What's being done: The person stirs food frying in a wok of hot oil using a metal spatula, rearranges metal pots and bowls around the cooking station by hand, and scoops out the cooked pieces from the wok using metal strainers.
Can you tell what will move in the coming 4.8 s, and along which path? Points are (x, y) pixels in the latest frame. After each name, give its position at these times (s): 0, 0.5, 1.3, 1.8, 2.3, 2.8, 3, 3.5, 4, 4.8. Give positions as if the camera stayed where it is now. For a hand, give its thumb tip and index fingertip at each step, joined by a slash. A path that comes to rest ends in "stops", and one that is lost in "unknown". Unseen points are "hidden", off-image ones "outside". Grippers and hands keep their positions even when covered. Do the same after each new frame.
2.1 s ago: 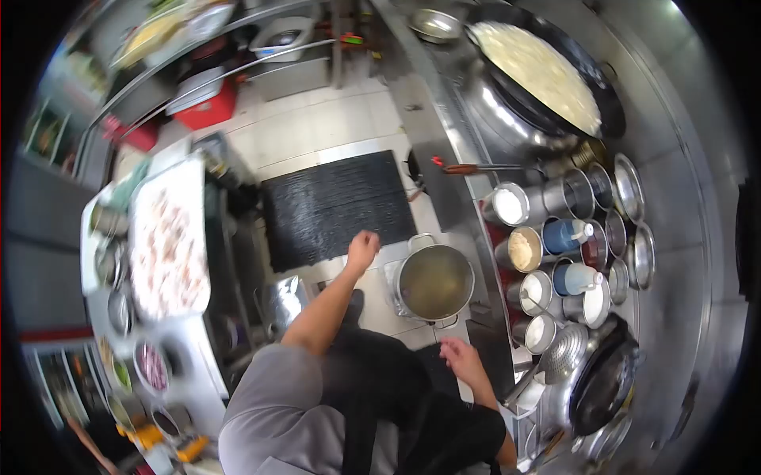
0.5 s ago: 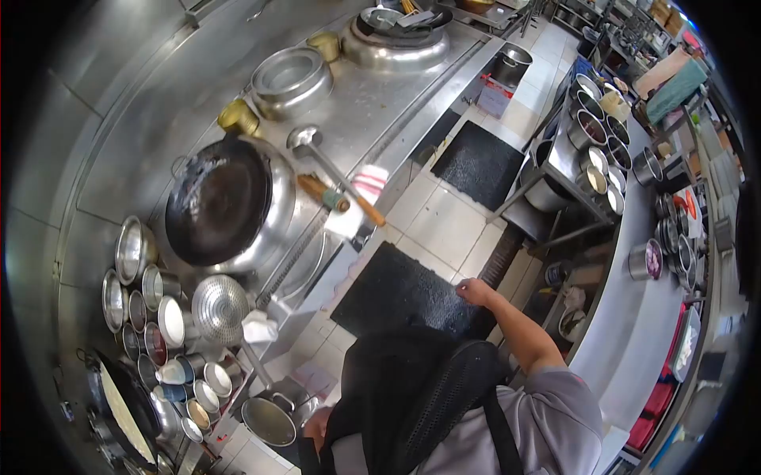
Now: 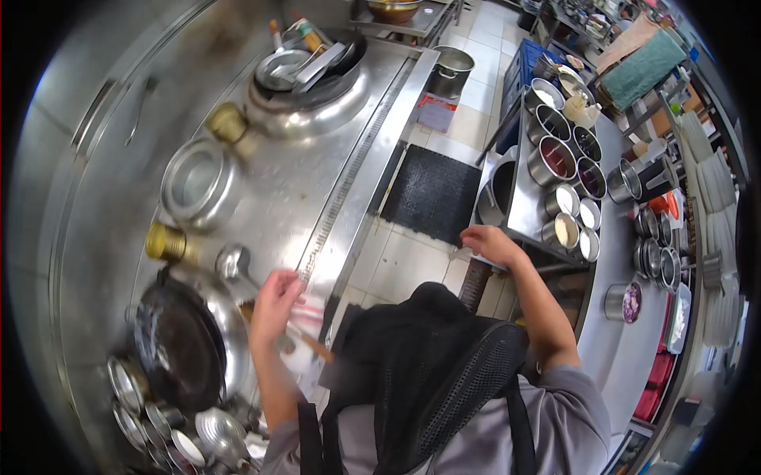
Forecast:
large round aluminium lid: hidden outside outside outside outside (467, 38) (501, 68) (505, 137) (507, 173) hidden
left hand: (299, 284)/(298, 277) (370, 95)/(364, 96) (403, 36)/(396, 39) (426, 34)/(423, 39) (442, 69)/(439, 75) (515, 111)/(511, 118) (557, 102)/(557, 110) (562, 84)/(564, 90) (569, 86)/(572, 93) (578, 98)/(580, 107)
right hand: (466, 241)/(464, 237) (478, 44)/(475, 47) outside outside outside (434, 43)/(434, 41) (465, 111)/(468, 113) (499, 160)/(501, 165) (524, 183)/(528, 190) (516, 176)/(519, 183)

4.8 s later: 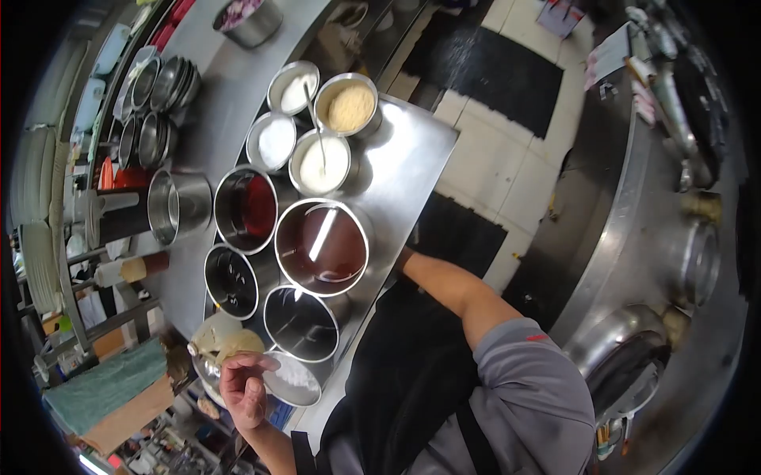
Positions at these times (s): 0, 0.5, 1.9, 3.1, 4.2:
left hand: (256, 384)/(251, 361) (393, 96)/(389, 62) unknown
right hand: (368, 248)/(363, 238) (559, 178)/(556, 167) unknown

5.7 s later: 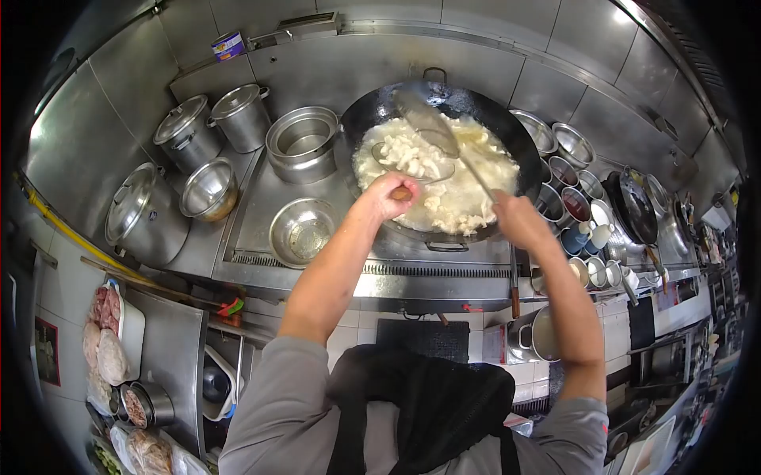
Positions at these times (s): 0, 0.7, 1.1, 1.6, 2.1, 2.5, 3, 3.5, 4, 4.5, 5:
wire skimmer with wooden handle: (410, 164) (395, 169) (403, 172) (400, 159) (387, 134) (367, 122) (400, 136) (402, 156) (397, 155) (393, 154) (386, 117)
fine mesh strainer with metal handle: (430, 125) (423, 139) (437, 107) (434, 136) (521, 128) (506, 136) (452, 126) (450, 113) (434, 104) (443, 108) (477, 116)
batch of pale food pieces: (430, 170) (428, 173) (426, 175) (427, 172) (428, 170) (438, 167) (432, 144) (427, 160) (416, 164) (420, 166) (436, 168)
left hand: (411, 181)/(408, 179) (397, 203)/(391, 204) (399, 195)/(393, 196) (402, 192)/(396, 193) (376, 201)/(370, 183) (371, 179)/(361, 163) (411, 165)/(408, 162) (403, 175)/(397, 178) (399, 185)/(394, 188) (398, 194)/(394, 195) (384, 187)/(380, 169)
right hand: (499, 210)/(498, 202) (500, 230)/(497, 218) (510, 237)/(506, 217) (496, 232)/(494, 214) (543, 201)/(543, 198) (526, 183)/(527, 186) (476, 174)/(470, 177) (516, 198)/(518, 205) (491, 201)/(495, 205) (500, 208)/(505, 212) (518, 208)/(519, 210)

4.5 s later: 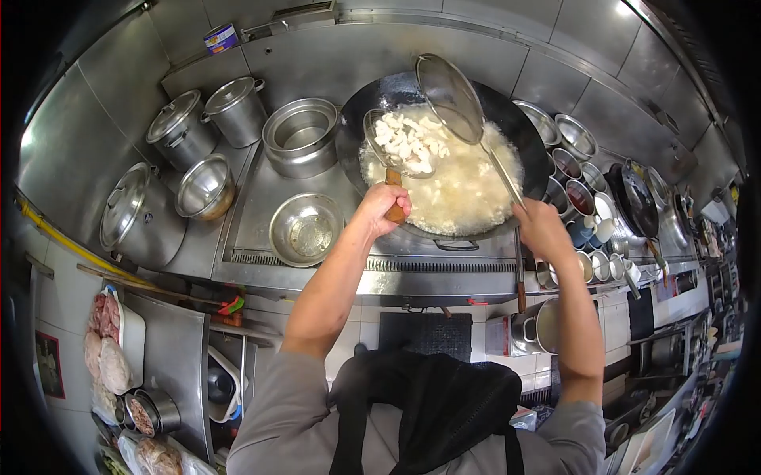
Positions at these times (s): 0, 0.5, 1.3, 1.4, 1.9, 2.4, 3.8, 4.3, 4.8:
wire skimmer with wooden handle: (398, 148) (397, 109) (394, 117) (403, 123) (421, 140) (429, 155) (410, 133) (411, 113) (384, 104)
fine mesh strainer with metal handle: (452, 101) (491, 110) (486, 143) (478, 133) (448, 127) (445, 124) (482, 116) (508, 123) (512, 130)
batch of pale food pieces: (432, 163) (445, 165) (448, 156) (442, 153) (445, 158) (442, 168) (436, 164) (447, 166) (447, 166)
left hand: (408, 192)/(404, 193) (393, 185)/(389, 166) (405, 172)/(404, 170) (415, 173)/(413, 170) (442, 168)/(436, 165) (437, 187)/(429, 190) (424, 191)/(421, 188) (403, 197)/(391, 172) (396, 162)/(392, 155)
right hand: (515, 208)/(519, 212) (531, 207)/(531, 209) (495, 184)/(501, 191) (486, 183)/(491, 189) (507, 207)/(504, 202) (524, 228)/(523, 225) (540, 229)/(544, 236) (545, 221)/(543, 222) (529, 178)/(532, 188)

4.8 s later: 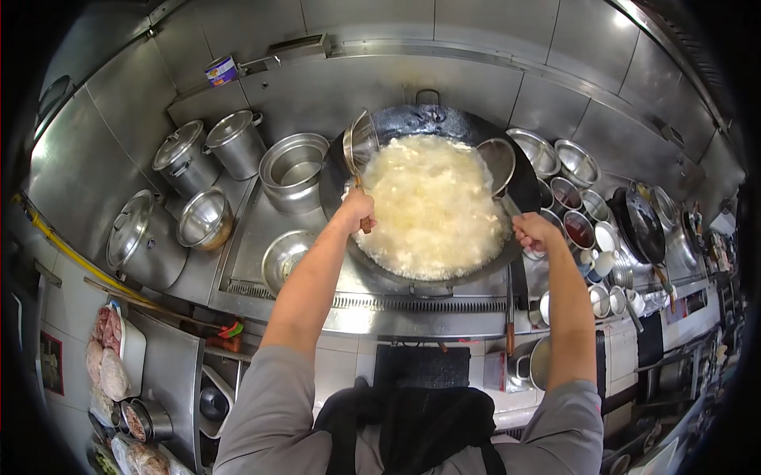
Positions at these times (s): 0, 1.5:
wire skimmer with wooden handle: (359, 147) (353, 182)
fine mesh strainer with metal handle: (495, 167) (405, 145)
batch of pale food pieces: (430, 207) (396, 209)
left hand: (370, 207)/(369, 199) (363, 241)/(360, 233)
right hand: (513, 219)/(517, 229) (481, 269)/(485, 279)

